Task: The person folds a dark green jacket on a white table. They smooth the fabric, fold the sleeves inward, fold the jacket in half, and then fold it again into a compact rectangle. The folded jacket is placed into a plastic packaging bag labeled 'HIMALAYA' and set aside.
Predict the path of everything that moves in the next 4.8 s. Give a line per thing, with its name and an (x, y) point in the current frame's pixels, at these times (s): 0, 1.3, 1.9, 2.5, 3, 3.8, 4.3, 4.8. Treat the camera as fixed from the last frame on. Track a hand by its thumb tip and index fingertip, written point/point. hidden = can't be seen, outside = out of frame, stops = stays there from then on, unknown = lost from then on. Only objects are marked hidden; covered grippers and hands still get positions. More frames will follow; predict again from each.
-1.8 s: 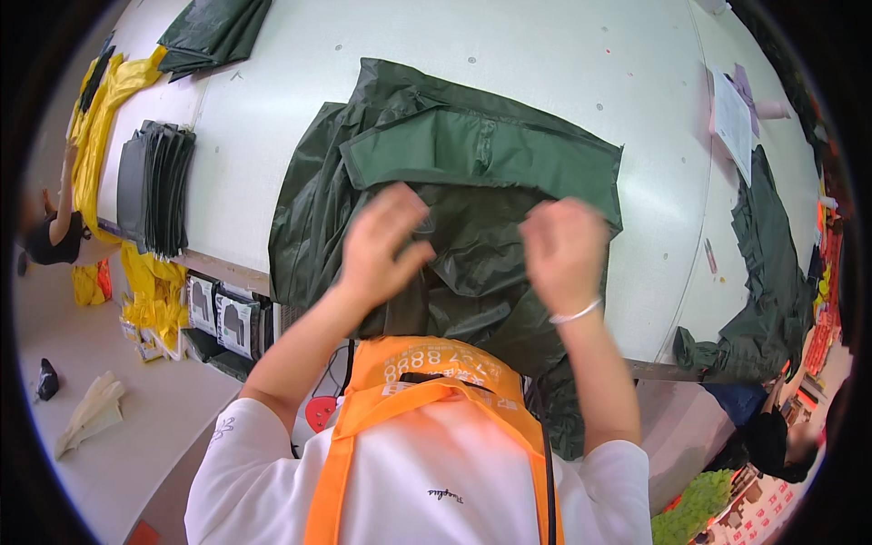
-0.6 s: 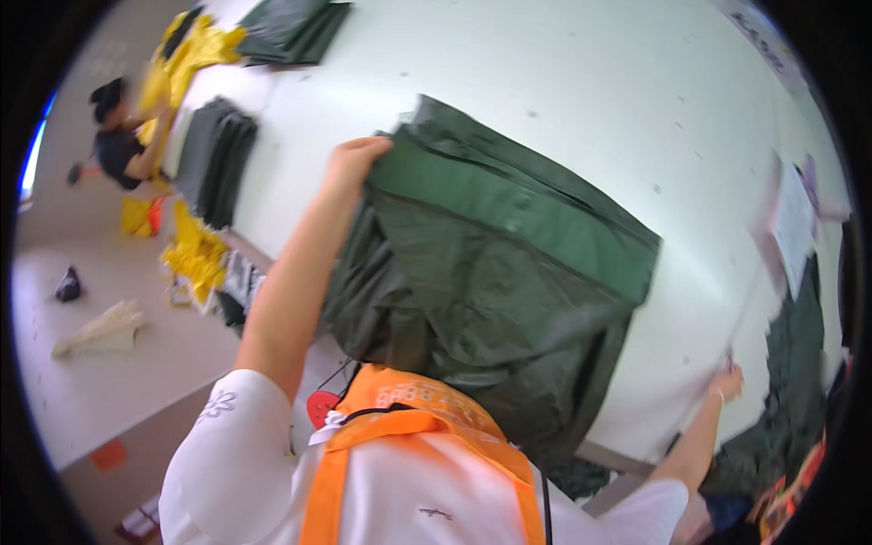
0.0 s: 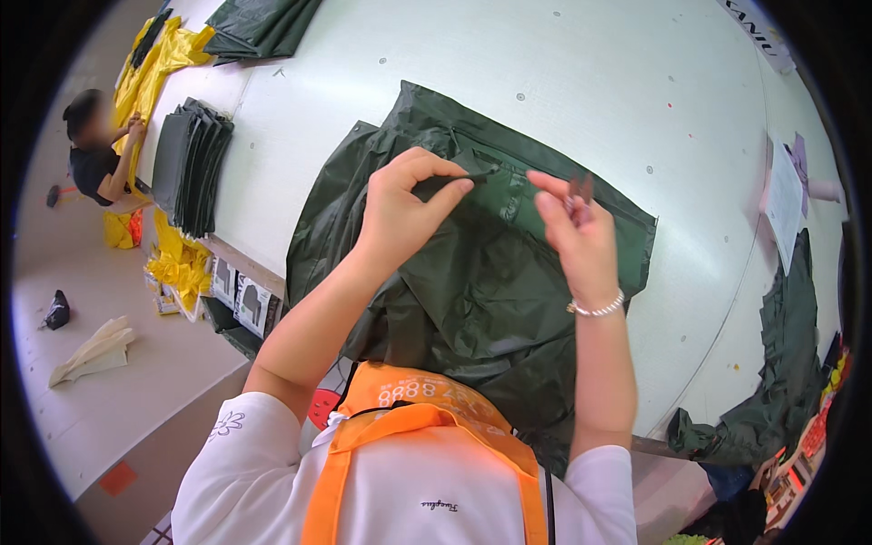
dark green jacket: (470, 252) (447, 251) (490, 256) (477, 260) (473, 261) stops
pink thread snips: (579, 202) (495, 195) (645, 306) (686, 347) stops
left hand: (462, 184)/(457, 174) (470, 190)/(475, 177) (362, 126)/(347, 111) (381, 202)/(375, 191) (501, 268)/(513, 246) (477, 286)/(496, 261) (479, 248)/(478, 235) (480, 228)/(479, 219)
right hand: (544, 201)/(538, 185) (510, 194)/(511, 204) (639, 227)/(636, 232) (603, 288)/(608, 280) (491, 289)/(495, 275) (509, 252)/(521, 258) (494, 256)/(501, 253) (499, 242)/(501, 231)

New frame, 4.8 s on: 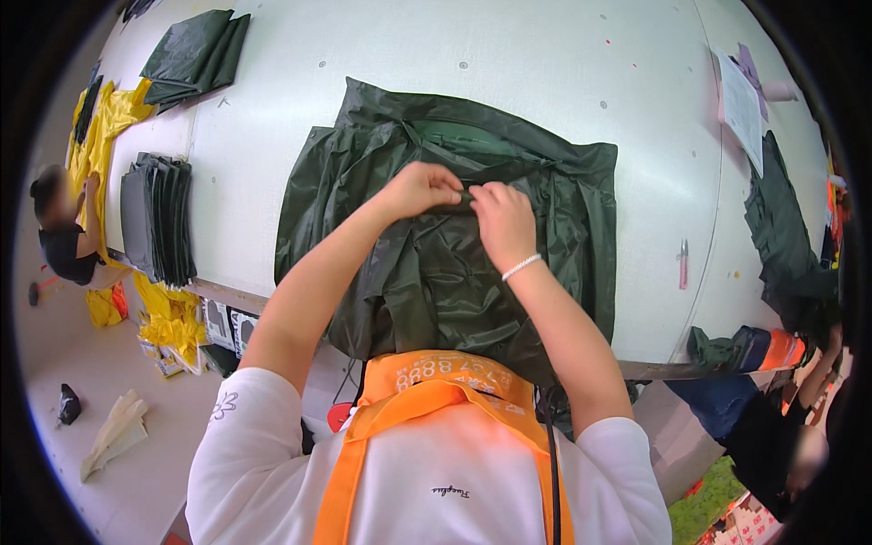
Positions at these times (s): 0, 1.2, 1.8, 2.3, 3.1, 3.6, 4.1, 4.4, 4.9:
dark green jacket: (452, 229) (459, 220) (456, 218) (466, 224) (473, 230) (472, 237) (478, 239) (477, 259) (468, 282)
pink thread snips: (683, 264) (683, 264) (683, 264) (683, 264) (683, 264) (682, 259) (682, 254) (524, 199) (401, 180)
left hand: (455, 197)/(452, 189) (468, 115)/(467, 105) (496, 140)/(507, 119) (548, 151)/(542, 135) (507, 121)/(497, 124) (357, 123)/(331, 124) (364, 149)/(354, 149) (370, 178)/(353, 155) (384, 209)/(357, 177)
right hand: (477, 205)/(477, 195) (484, 167)/(484, 146) (507, 122)/(510, 111) (563, 152)/(572, 147) (577, 154)/(581, 153) (674, 239)/(689, 231) (668, 254)/(673, 251) (513, 187)/(507, 182) (391, 181)/(396, 181)

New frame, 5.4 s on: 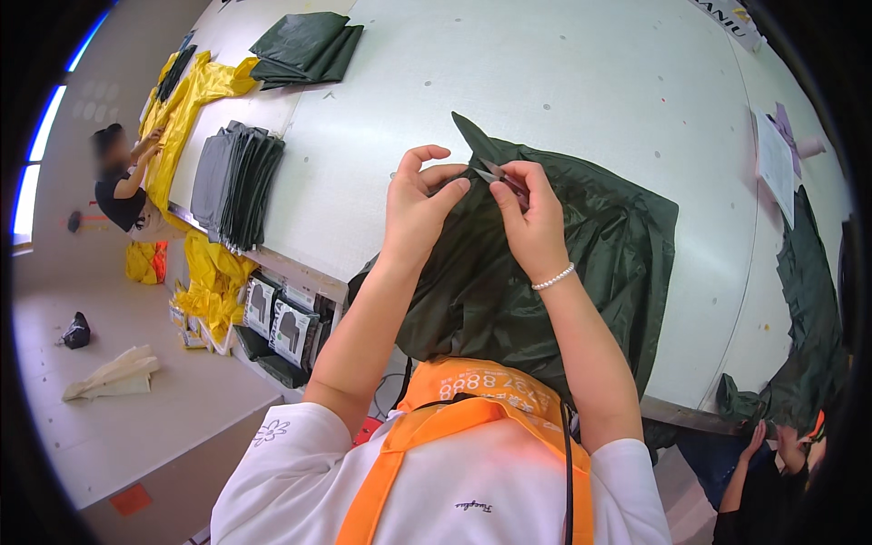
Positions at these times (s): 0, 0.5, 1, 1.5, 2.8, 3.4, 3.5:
pink thread snips: (504, 181) (512, 171) (490, 181) (564, 152) (515, 194) (511, 189) (511, 189)
left hand: (466, 183)/(447, 154) (462, 181)/(445, 152) (468, 190)/(454, 151) (477, 194)/(476, 188) stops
right hand: (498, 184)/(507, 173) (491, 179)/(503, 172) (491, 181)/(491, 169) (527, 153)/(520, 163) (505, 203)/(514, 189) stops

